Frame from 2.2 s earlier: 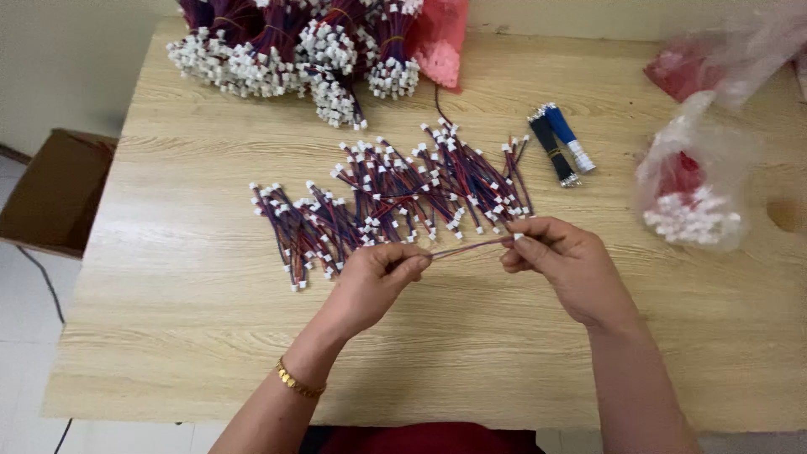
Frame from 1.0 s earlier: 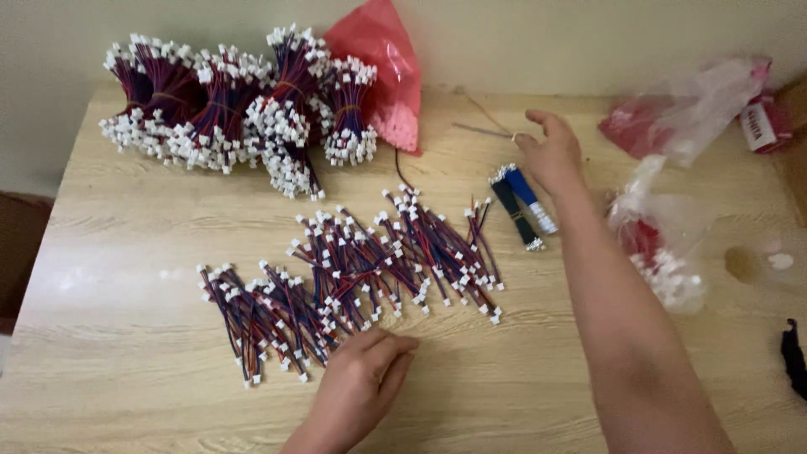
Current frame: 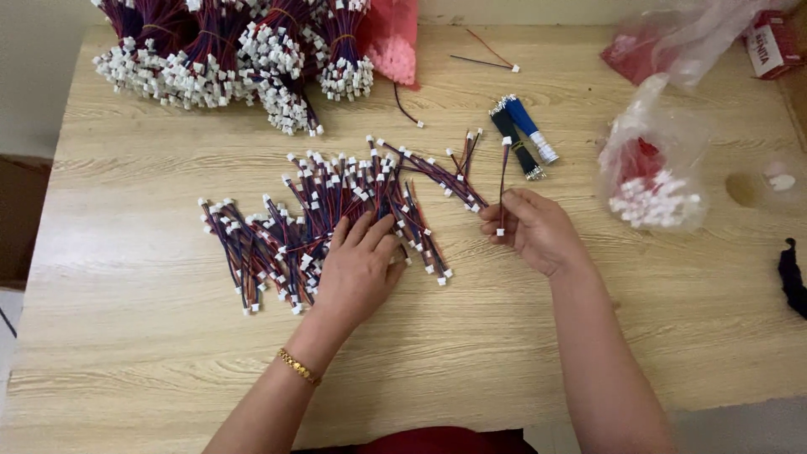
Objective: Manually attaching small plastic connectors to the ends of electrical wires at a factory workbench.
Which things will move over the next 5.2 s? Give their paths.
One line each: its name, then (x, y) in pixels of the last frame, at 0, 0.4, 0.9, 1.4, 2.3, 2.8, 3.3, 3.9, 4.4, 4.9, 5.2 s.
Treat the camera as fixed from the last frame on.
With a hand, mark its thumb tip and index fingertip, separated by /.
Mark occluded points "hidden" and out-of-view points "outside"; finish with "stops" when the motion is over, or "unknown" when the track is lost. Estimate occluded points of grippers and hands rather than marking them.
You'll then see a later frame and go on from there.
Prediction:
large bunch of loose wires with white connectors: (325, 221) (322, 216) (296, 230) stops
red and blue wire with two connectors: (503, 189) (497, 158) (463, 155) hidden hidden hidden hidden hidden hidden hidden hidden
red and blue wire with two connectors: hidden hidden hidden hidden hidden hidden (352, 251) (360, 260) (367, 283) stops
red and blue wire with one connector: hidden hidden hidden hidden (431, 244) (431, 244) (426, 239) (459, 264) (559, 218) (556, 231) (556, 231)
red and blue wire with one connector: hidden hidden hidden hidden (425, 241) (425, 241) (418, 238) (454, 287) (554, 232) (570, 237) (570, 237)
red and blue wire with one connector: hidden hidden hidden hidden hidden hidden hidden (456, 278) (427, 306) stops
left hand: (402, 265)/(395, 245) (397, 263)/(397, 250) (395, 262)/(393, 247) (379, 260)/(393, 224) (379, 255)/(381, 239) (392, 265)/(393, 247) (369, 250)/(371, 253) (371, 263)/(375, 263) (384, 290)/(392, 292) (381, 286)/(386, 282) (382, 286)/(386, 285)
right hand: (503, 195)/(501, 201) (511, 188)/(511, 175) (477, 189)/(479, 190) (418, 284)/(440, 249) (493, 260)/(496, 251) (471, 255)/(472, 255) (425, 277)/(457, 265) (483, 289)/(482, 295) (590, 252)/(583, 256) (418, 288)/(421, 275) (420, 226)/(428, 214)

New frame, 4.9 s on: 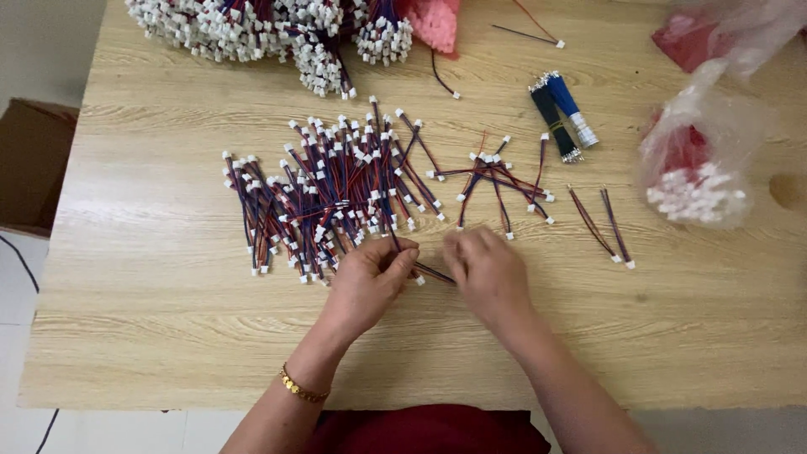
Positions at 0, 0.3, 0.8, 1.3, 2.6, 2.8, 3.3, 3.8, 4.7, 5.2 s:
red and blue wire with one connector: (436, 274) (436, 274) (436, 274) (436, 274) (436, 274) (436, 274) (436, 274) (453, 265) (601, 203) (601, 217)
red and blue wire with one connector: hidden hidden (525, 149) (572, 183) (634, 184) (632, 198) stops
left hand: (413, 253)/(417, 249) (413, 253)/(417, 253) (416, 253)/(422, 251) (416, 255)/(422, 253) (429, 256)/(436, 256) (430, 258)/(435, 257) (428, 258)/(432, 261) (403, 250)/(406, 245) (404, 252)/(407, 247) (424, 276)/(426, 269)
right hand: (447, 259)/(451, 246) (452, 198)/(461, 186) (546, 151)/(535, 142) (600, 200)/(587, 186) (656, 212)/(644, 207) (609, 205)/(621, 204) (606, 206)/(615, 209) (480, 283)/(489, 284) (588, 213)/(614, 203) (499, 164)/(504, 152)

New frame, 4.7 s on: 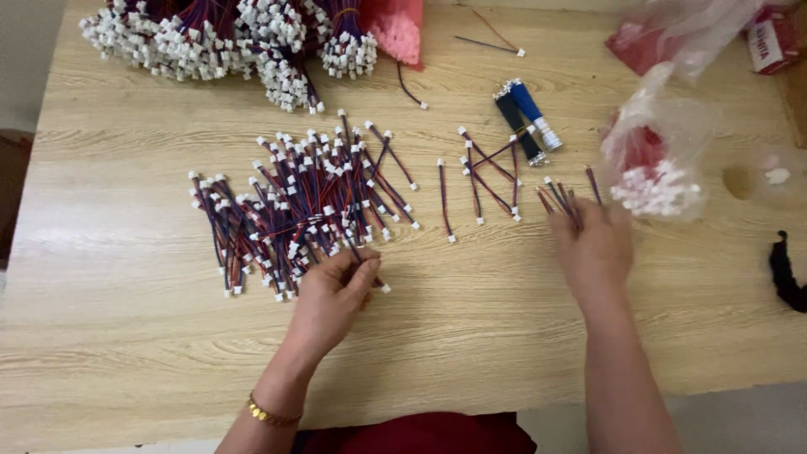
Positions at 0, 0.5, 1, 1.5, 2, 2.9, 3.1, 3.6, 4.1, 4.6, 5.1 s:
large bunch of loose wires with white connectors: (300, 208) (300, 208) (300, 208) (300, 208) (300, 208) (300, 208) (300, 208) (297, 203) (295, 204) (339, 190) (336, 198)
red and blue wire with two connectors: (359, 259) (383, 268) (357, 287) (293, 297) (302, 293) (300, 294) (299, 294) (296, 295) (284, 299) (265, 302) (266, 301)
left hand: (378, 266)/(381, 260) (400, 288)/(402, 280) (373, 301)/(378, 304) (304, 300)/(319, 295) (314, 297)/(326, 294) (314, 299)/(324, 294) (311, 299)/(323, 294) (309, 301)/(319, 298) (297, 301)/(308, 296) (281, 305)/(293, 299) (283, 302)/(295, 297)
right hand: (555, 216)/(578, 204) (467, 173)/(472, 161) (404, 180)/(402, 166) (426, 161)/(414, 152) (356, 188)/(384, 191) (426, 174)/(423, 176) (418, 165)/(428, 150) (328, 215)/(335, 207) (326, 189)/(316, 176) (373, 171)/(360, 182) (330, 212)/(337, 171)

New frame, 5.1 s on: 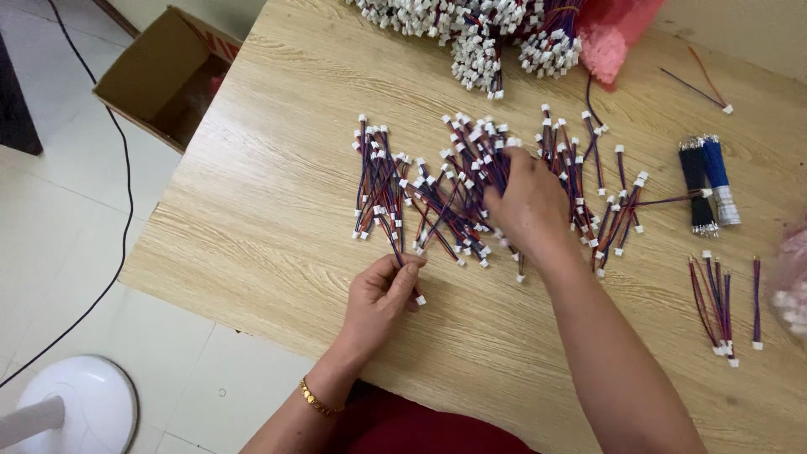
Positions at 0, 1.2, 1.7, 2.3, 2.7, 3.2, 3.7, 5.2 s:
large bunch of loose wires with white connectors: (485, 187) (549, 177) (552, 175) (549, 182) (549, 182) (549, 182) (549, 182) (467, 171)
red and blue wire with two connectors: (398, 257) (397, 258) (404, 253) (400, 240) (397, 230) (397, 230) (397, 230) hidden
left hand: (415, 265)/(424, 264) (411, 265)/(419, 264) (417, 262)/(425, 258) (409, 208)/(408, 193) (412, 203)/(362, 172) (377, 192)/(390, 190) (343, 187)/(363, 193) (504, 173)/(450, 153)
right hand: (482, 199)/(503, 161) (480, 219)/(486, 186) (551, 190)/(562, 167) (575, 239)/(568, 203) (610, 233)/(618, 206) (597, 237)/(603, 207) (626, 221)/(658, 201) (477, 174)/(479, 175)

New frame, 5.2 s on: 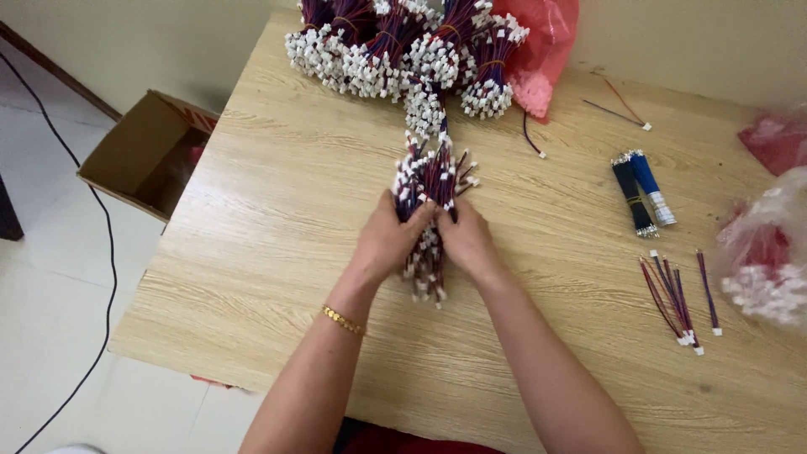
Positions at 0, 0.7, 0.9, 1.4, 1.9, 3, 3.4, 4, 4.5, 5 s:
large bunch of loose wires with white connectors: (426, 208) (449, 229) (440, 224) (355, 196) (293, 165) (267, 178) stops
red and blue wire with two connectors: hidden (483, 329) (483, 329) (441, 314) (456, 211) (334, 203) stops
red and blue wire with two connectors: hidden hidden hidden (472, 193) (476, 184) (341, 197) stops
pink plastic bag of connectors: (540, 53) (540, 53) (540, 53) (540, 53) (540, 53) (540, 53) (540, 53) (547, 31) (654, 52) (508, 201)
left hand: (452, 206)/(408, 194) (506, 249)/(475, 233) (480, 235)/(459, 225) (382, 217)/(356, 195) (303, 186)/(278, 160) (456, 246)/(453, 194) (467, 198)/(432, 156) (463, 190)/(432, 153) (466, 185)/(438, 143) (475, 193)/(470, 187)
right hand: (434, 210)/(437, 210) (466, 257)/(462, 234) (461, 259)/(454, 223) (431, 331)/(456, 278) (452, 202)/(462, 178) (536, 233)/(543, 209) (559, 177)/(566, 154) (545, 70)/(551, 72) (662, 100)/(655, 108) (579, 237)/(570, 235)

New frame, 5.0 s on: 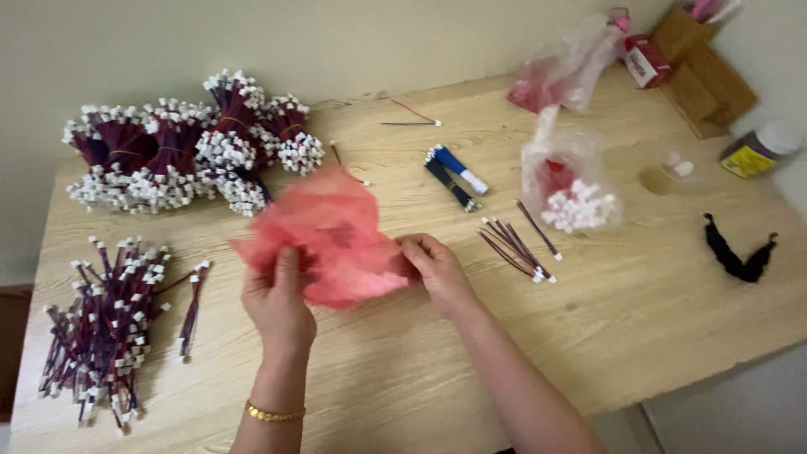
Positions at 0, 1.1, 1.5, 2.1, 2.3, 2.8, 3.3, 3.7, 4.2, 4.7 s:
pink plastic bag of connectors: (328, 242) (369, 244) (364, 259) (366, 267) (361, 269) (364, 279) (383, 262) (393, 247) (385, 232) (359, 241)
left hand: (291, 252)/(284, 248) (302, 272)/(306, 277) (288, 290)/(290, 297) (339, 342)/(334, 305) (340, 324)/(339, 314) (342, 332)/(326, 324) (362, 346)/(338, 306) (363, 344)/(331, 293) (364, 326)/(329, 272) (340, 269)/(285, 209)
right hand: (406, 240)/(401, 241) (418, 264)/(395, 247) (413, 256)/(412, 236) (449, 234)/(405, 243) (448, 237)/(399, 242) (430, 242)/(425, 248) (429, 225)/(435, 221) (424, 207)/(427, 197) (396, 197)/(402, 186) (345, 228)/(337, 207)

